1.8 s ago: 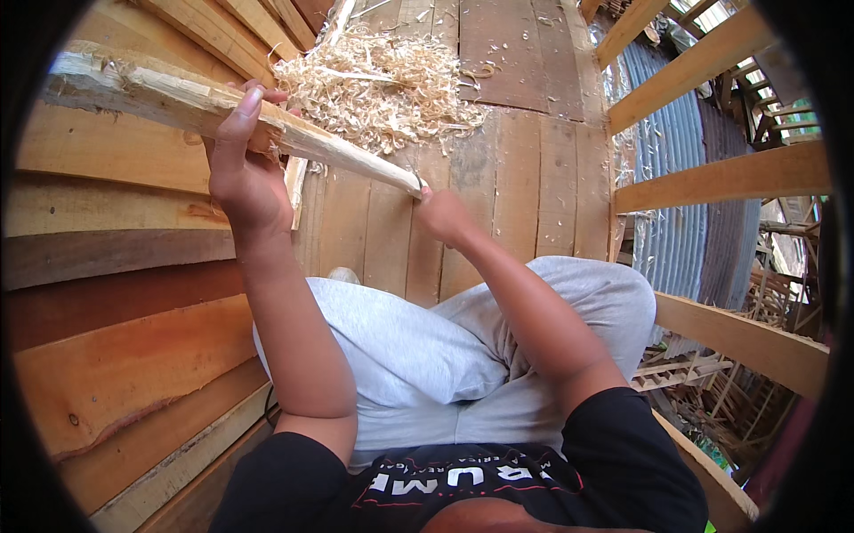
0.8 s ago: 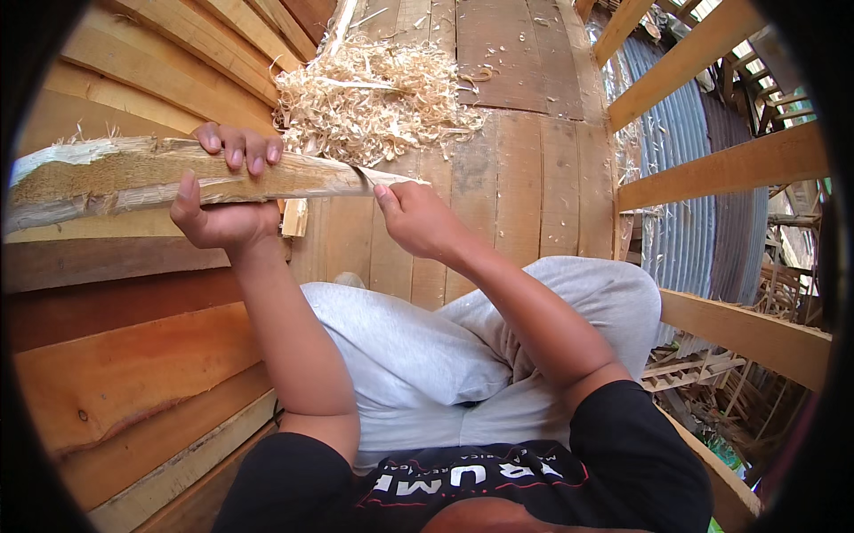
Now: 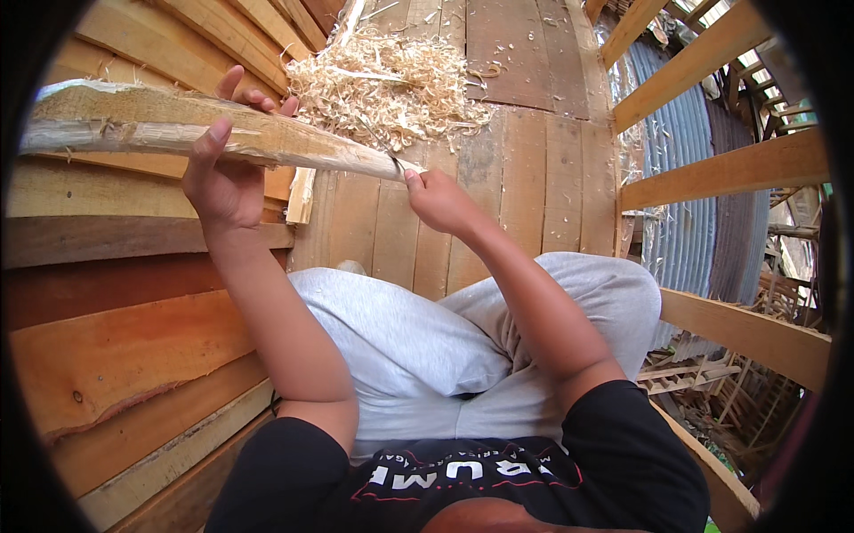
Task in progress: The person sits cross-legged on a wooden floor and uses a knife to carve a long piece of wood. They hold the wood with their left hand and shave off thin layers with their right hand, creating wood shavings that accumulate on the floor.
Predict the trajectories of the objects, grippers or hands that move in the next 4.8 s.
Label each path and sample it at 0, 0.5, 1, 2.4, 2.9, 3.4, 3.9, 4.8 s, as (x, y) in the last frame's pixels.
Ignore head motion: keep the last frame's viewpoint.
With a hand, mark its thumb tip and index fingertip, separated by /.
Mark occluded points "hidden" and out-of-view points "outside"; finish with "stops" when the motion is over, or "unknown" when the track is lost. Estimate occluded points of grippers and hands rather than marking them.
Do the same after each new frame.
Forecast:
long tapered wooden stick: (240, 135) (241, 160) (236, 163) (244, 154) (235, 151) (227, 145) (214, 137) (206, 107)
knife with dark handle: (398, 165) (392, 158) (362, 163) (369, 151) (359, 152) (357, 149) (419, 139) (389, 121)
left hand: (203, 133)/(231, 91) (194, 137)/(216, 122) (184, 142)/(202, 131) (213, 126)/(224, 121) (202, 114)/(210, 116) (202, 112)/(209, 112) (266, 106)/(249, 94) (307, 93)/(274, 80)
right hand: (408, 174)/(420, 202) (407, 167)/(418, 198) (376, 175)/(397, 204) (383, 166)/(393, 191) (375, 167)/(389, 197) (381, 169)/(395, 192) (422, 145)/(431, 161) (415, 130)/(414, 168)

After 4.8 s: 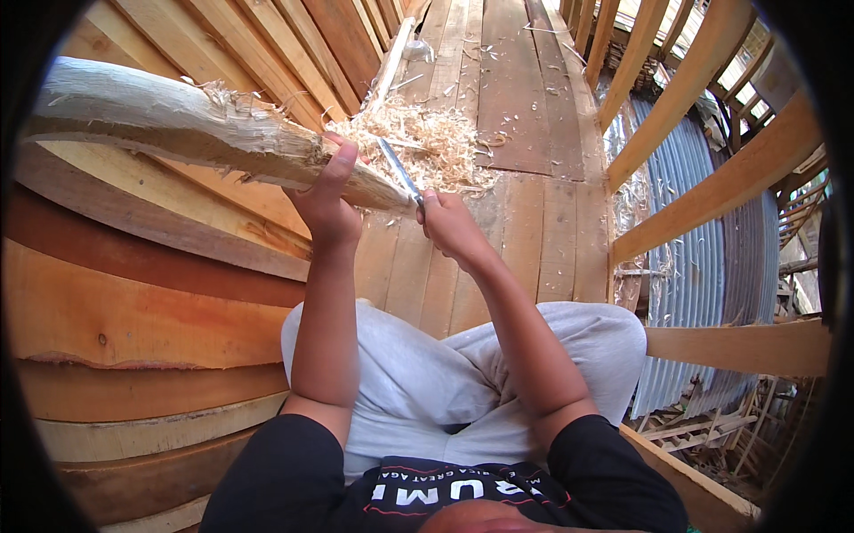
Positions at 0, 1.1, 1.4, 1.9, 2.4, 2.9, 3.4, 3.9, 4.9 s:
long tapered wooden stick: (274, 147) (238, 165) (234, 175) (245, 177) (249, 171) (257, 177) (267, 150) (260, 169) (282, 174)
knife with dark handle: (406, 180) (389, 187) (438, 181) (486, 151) (431, 211) (407, 212) (419, 202) (427, 219) (431, 217)
left hand: (345, 150)/(322, 137) (320, 162)/(305, 153) (303, 169)/(292, 159) (294, 171)/(292, 161) (277, 160)/(268, 152) (277, 152)/(276, 160) (280, 133)/(280, 131) (279, 147)/(268, 141) (281, 189)/(295, 154)
right hand: (426, 189)/(423, 220) (400, 195)/(423, 233) (443, 182)/(451, 216) (476, 154)/(481, 185) (440, 223)/(434, 231) (424, 225)/(423, 246) (424, 228)/(421, 242) (432, 217)/(432, 227) (441, 208)/(432, 239)

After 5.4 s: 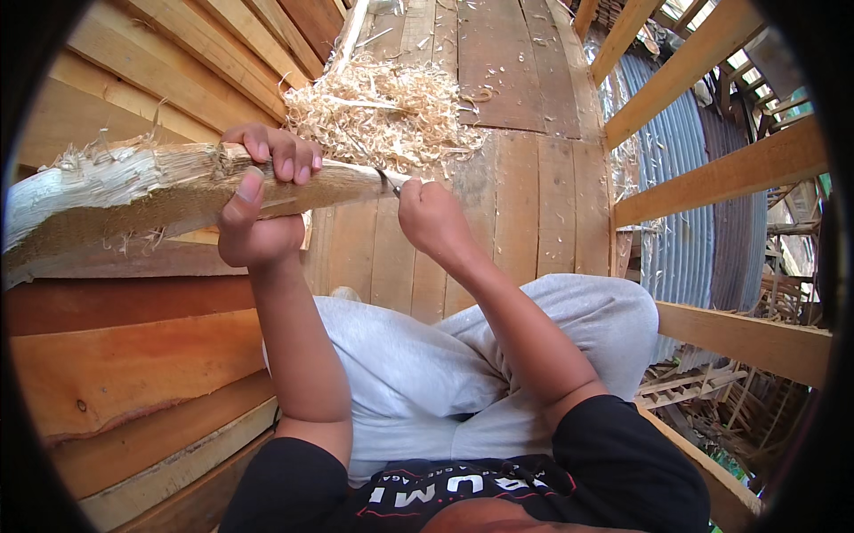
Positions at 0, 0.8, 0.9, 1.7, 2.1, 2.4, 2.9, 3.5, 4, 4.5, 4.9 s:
long tapered wooden stick: (220, 181) (209, 193) (207, 194) (209, 196) (210, 193) (218, 191) (225, 192) (212, 196) (214, 196) (206, 196) (205, 205)
knife with dark handle: (388, 183) (372, 175) (370, 174) (415, 184) (421, 185) (430, 184) (380, 175) (401, 182) (372, 174) (380, 181) (370, 186)
left hand: (249, 191)/(255, 148) (231, 195)/(242, 160) (231, 198)/(241, 162) (250, 197)/(259, 161) (248, 197)/(258, 161) (232, 194)/(242, 157) (202, 190)/(212, 166) (227, 198)/(236, 166) (231, 205)/(241, 167) (230, 207)/(241, 170) (229, 212)/(239, 174)
right hand: (415, 179)/(414, 210) (402, 178)/(404, 209) (400, 178)/(403, 209) (425, 185)/(433, 200) (431, 184)/(437, 208) (440, 189)/(444, 214) (409, 183)/(412, 204) (418, 181)/(419, 200) (410, 183)/(415, 199) (404, 185)/(409, 210) (403, 185)/(406, 207)

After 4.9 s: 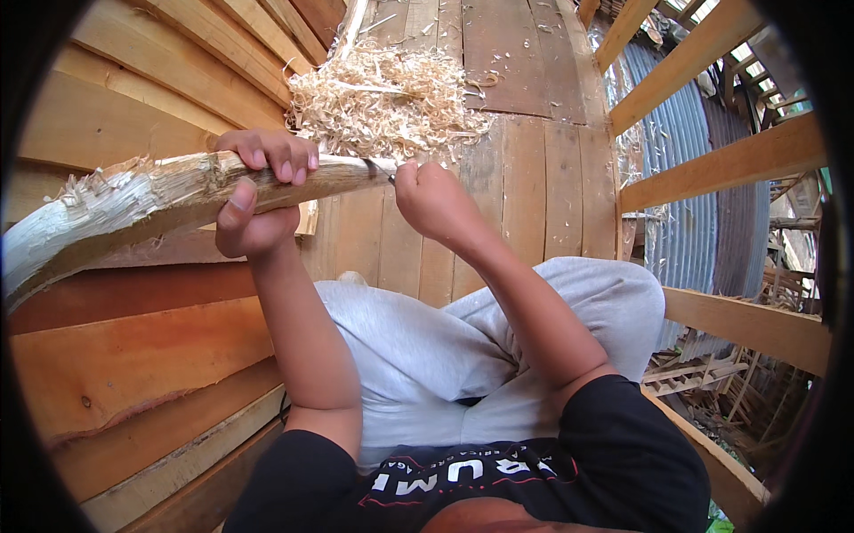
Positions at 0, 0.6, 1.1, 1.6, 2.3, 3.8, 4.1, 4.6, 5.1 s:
long tapered wooden stick: (216, 185) (218, 171) (218, 176) (213, 186) (235, 174) (221, 167) (224, 155) (211, 135) (220, 123)
knife with dark handle: (379, 169) (398, 162) (402, 167) (386, 168) (446, 174) (405, 166) (421, 163) (409, 139) (405, 137)
left hand: (241, 192)/(250, 154) (249, 183)/(261, 143) (247, 192)/(262, 148) (241, 202)/(255, 159) (257, 199)/(275, 146) (259, 181)/(268, 124) (280, 172)/(281, 105) (246, 121)/(248, 97) (269, 110)/(269, 89)
right hand: (413, 168)/(415, 191) (421, 164)/(421, 189) (424, 162)/(425, 186) (415, 167)/(420, 194) (448, 178)/(457, 189) (429, 164)/(433, 182) (435, 156)/(438, 181) (426, 162)/(424, 179) (415, 153)/(422, 185)

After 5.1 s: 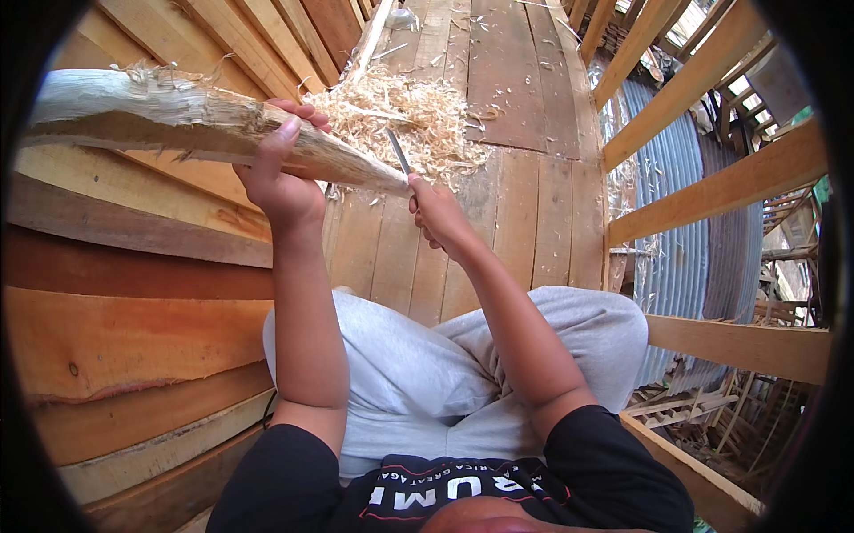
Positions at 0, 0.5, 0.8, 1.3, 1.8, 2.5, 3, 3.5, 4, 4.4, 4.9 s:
long tapered wooden stick: (240, 129) (250, 134) (234, 156) (230, 176) (241, 181) (249, 182) (247, 182) (244, 185) (242, 186) (245, 184) (248, 180)
knife with dark handle: (404, 163) (411, 179) (446, 138) (405, 200) (405, 187) (394, 187) (404, 192) (415, 199) (382, 183) (409, 197) (418, 195)
left hand: (286, 124)/(287, 104) (286, 129)/(287, 103) (255, 146)/(258, 117) (208, 150)/(212, 133) (212, 166)/(222, 145) (220, 179)/(228, 154) (213, 182)/(222, 154) (219, 189)/(227, 159) (219, 190)/(226, 157) (216, 175)/(226, 156) (215, 152)/(237, 158)
right hand: (412, 178)/(417, 209) (417, 174)/(430, 206) (449, 158)/(462, 189) (416, 207)/(422, 226) (425, 201)/(421, 224) (420, 194)/(422, 223) (411, 205)/(421, 224) (419, 207)/(431, 225) (410, 206)/(423, 226) (423, 215)/(438, 233) (433, 214)/(446, 226)

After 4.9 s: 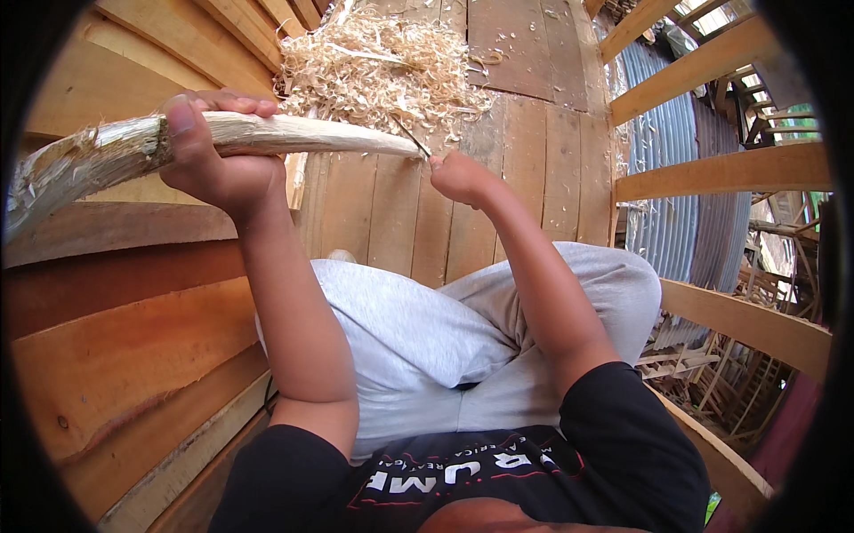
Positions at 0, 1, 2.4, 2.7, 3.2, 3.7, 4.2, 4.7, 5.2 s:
long tapered wooden stick: (227, 135) (215, 122) (230, 124) (187, 155) (197, 146) (209, 142) (195, 132) (197, 134) (218, 123)
knife with dark handle: (418, 144) (429, 154) (432, 168) (425, 160) (414, 149) (361, 143) (375, 133) (375, 137) (393, 139)
left hand: (180, 102)/(211, 109) (204, 72)/(236, 89) (188, 80)/(208, 89) (154, 102)/(164, 109) (162, 102)/(177, 112) (146, 109)/(154, 134) (187, 75)/(170, 107) (188, 72)/(177, 105) (181, 72)/(175, 108)
right hand: (436, 165)/(448, 177) (435, 165)/(444, 174) (442, 183)/(453, 195) (436, 177)/(451, 190) (410, 162)/(414, 185) (377, 162)/(389, 176) (386, 148)/(391, 170) (384, 151)/(387, 167) (397, 152)/(401, 173)

